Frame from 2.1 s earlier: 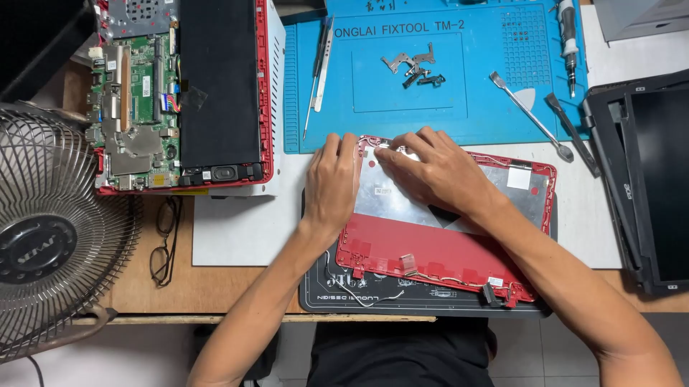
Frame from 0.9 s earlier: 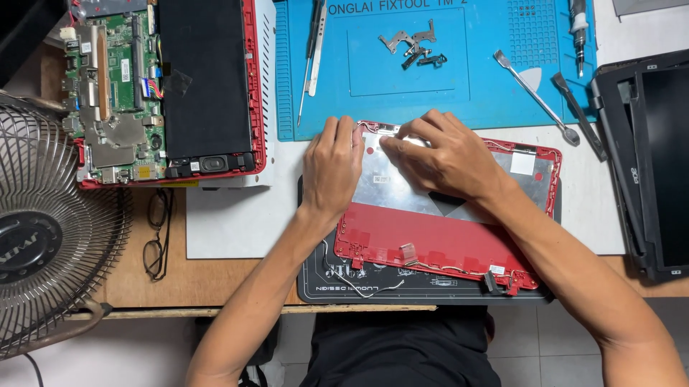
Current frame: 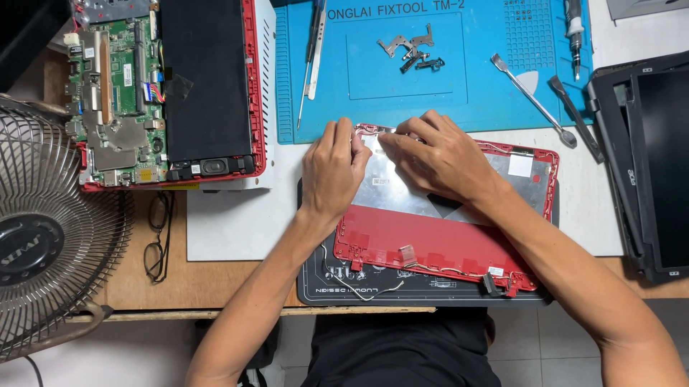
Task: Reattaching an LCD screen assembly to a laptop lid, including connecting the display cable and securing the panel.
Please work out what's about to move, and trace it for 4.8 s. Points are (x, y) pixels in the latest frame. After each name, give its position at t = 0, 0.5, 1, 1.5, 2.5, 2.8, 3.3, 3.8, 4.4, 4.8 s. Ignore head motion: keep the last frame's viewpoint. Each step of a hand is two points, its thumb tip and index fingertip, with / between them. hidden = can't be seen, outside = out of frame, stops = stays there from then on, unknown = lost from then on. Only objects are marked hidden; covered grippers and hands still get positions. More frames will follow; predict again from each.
thin white antenna wire: (357, 131) (358, 131) (359, 132) (359, 132) (357, 131) (353, 140) (352, 144) (354, 141) (353, 145) (350, 147)
left hand: (353, 137)/(352, 143) (353, 142)/(353, 136) (354, 136)/(355, 134) (353, 138)/(353, 138) (353, 137)/(353, 139) (350, 147)/(351, 141) (350, 157)/(353, 152) (353, 160)/(359, 150) (353, 158)/(357, 151) (344, 154)/(346, 147)
right hand: (404, 151)/(384, 140) (400, 147)/(383, 138) (397, 146)/(379, 137) (395, 147)/(370, 136) (385, 149)/(362, 131) (380, 151)/(364, 133) (382, 149)/(367, 135) (380, 155)/(360, 134) stops

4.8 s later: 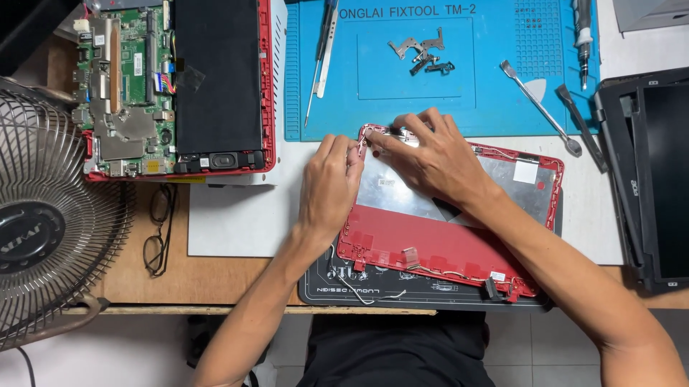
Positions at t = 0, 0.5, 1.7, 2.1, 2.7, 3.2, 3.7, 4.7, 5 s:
thin white antenna wire: (358, 146) (356, 153) (351, 165) (351, 172) (353, 172) (351, 185) (347, 189) (353, 175) (354, 168)
left hand: (352, 153)/(354, 147) (356, 158)/(357, 157) (351, 166)/(353, 162) (356, 168)/(359, 165) (359, 167)/(361, 168) (361, 177)/(365, 170) (354, 178)/(358, 168) (356, 171)/(356, 160) (358, 161)/(358, 159)
right hand: (386, 156)/(369, 135) (388, 154)/(368, 139) (387, 162)/(366, 149) (384, 162)/(366, 150) (392, 155)/(370, 155) (391, 156)/(374, 157) (393, 157)/(370, 153) stops

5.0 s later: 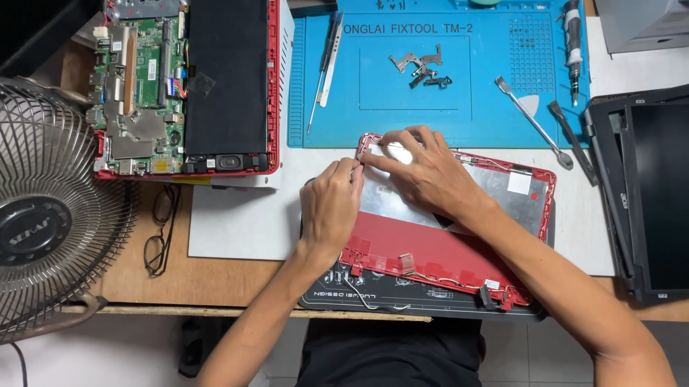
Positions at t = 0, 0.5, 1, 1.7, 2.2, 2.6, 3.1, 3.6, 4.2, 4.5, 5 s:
red laptop lid with silver foil lining: (444, 219) (445, 218) (446, 217) (444, 220) (443, 218) (444, 219) (445, 221) (450, 223) (466, 217) (444, 222) (437, 223)
thin white antenna wire: (353, 175) (346, 175) (353, 172) (357, 163) (355, 176) (359, 175) (359, 169) (360, 174) (414, 128) (417, 125) (399, 134)
left hand: (357, 168)/(357, 167) (351, 168)/(351, 169) (358, 168)/(357, 171) (358, 173)/(360, 172) (355, 175)/(356, 172) (359, 171)/(361, 170) (357, 184)/(361, 177) (360, 186)/(362, 180) (396, 143)/(409, 132) (395, 134)/(411, 128) (382, 147)/(397, 139)
right hand: (388, 169)/(366, 158) (396, 168)/(367, 160) (397, 167)/(370, 162) (396, 169)/(365, 161) (393, 167)/(365, 160) (391, 171)/(366, 161) (390, 168)/(365, 150) (381, 162)/(394, 138) (446, 123)/(468, 128) (449, 131)/(473, 139) (431, 137)/(432, 137)

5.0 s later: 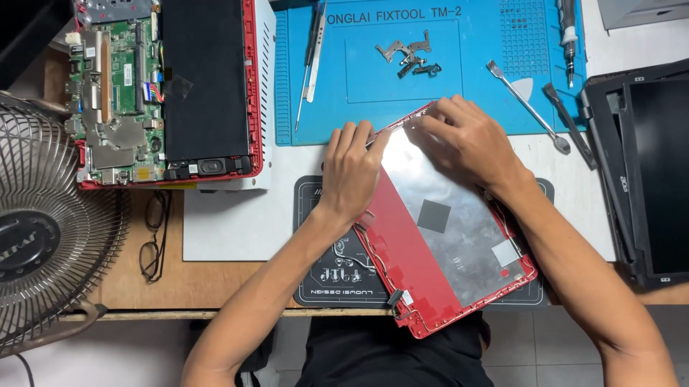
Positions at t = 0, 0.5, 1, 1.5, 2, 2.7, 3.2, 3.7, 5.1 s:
right hand: (421, 130)/(422, 130) (419, 139)/(409, 135) (418, 143)/(403, 130) (415, 144)/(402, 129) (415, 143)/(404, 130) (417, 144)/(398, 131) stops

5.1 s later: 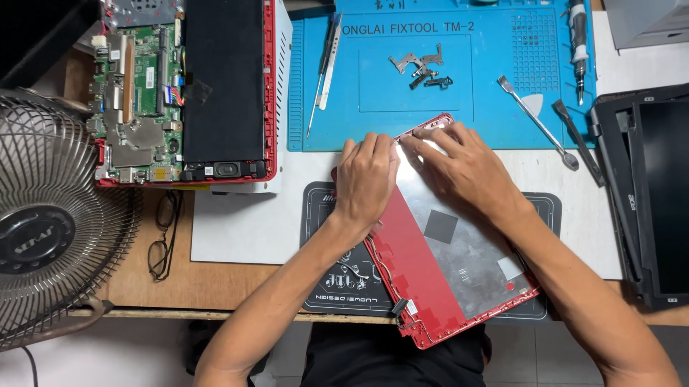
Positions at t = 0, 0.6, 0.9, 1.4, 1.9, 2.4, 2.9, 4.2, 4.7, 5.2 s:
thin white antenna wire: (397, 139) (400, 140) (399, 139) (395, 140) (411, 144) (413, 139) stops
left hand: (387, 146)/(389, 147) (398, 151)/(399, 147) (387, 157)/(395, 146) (380, 156)/(390, 145) (389, 163)/(406, 150) (385, 195)/(405, 146) (394, 172)/(405, 145) (396, 152)/(406, 147) (395, 153)/(408, 138) (389, 152)/(405, 133)
right hand: (424, 155)/(405, 144) (418, 155)/(403, 138) (418, 156)/(403, 142) (419, 149)/(409, 129) (428, 142)/(444, 130) (443, 129)/(462, 123) (439, 142)/(440, 139) (442, 141)/(438, 142) (459, 143)/(443, 146) (451, 148)/(438, 150)

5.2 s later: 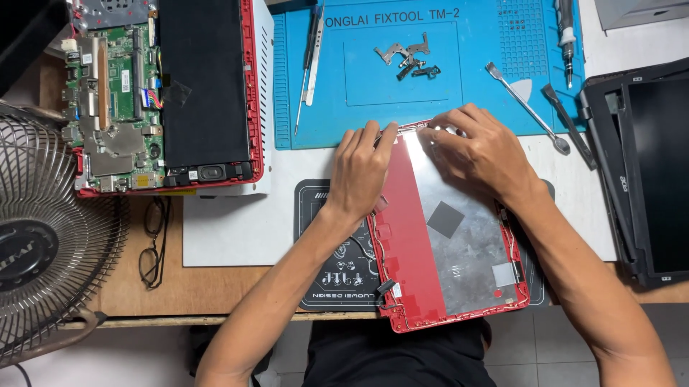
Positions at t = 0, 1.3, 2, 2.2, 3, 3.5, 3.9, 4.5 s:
thin white antenna wire: (401, 128) (400, 127) (396, 130) (395, 129) (393, 132) (383, 138) stops
left hand: (379, 147)/(394, 127) (376, 138)/(390, 125) (384, 142)/(386, 145) (381, 142)/(383, 145) (379, 144)/(384, 141) (373, 147)/(376, 146) (374, 150)/(377, 147) (372, 142)/(373, 141)
right hand: (441, 140)/(428, 142) (432, 140)/(418, 136) (424, 140)/(412, 131) (423, 143)/(410, 134) (423, 139)/(415, 133) (414, 145)/(402, 134) (418, 148)/(399, 135) (418, 149)/(401, 136)

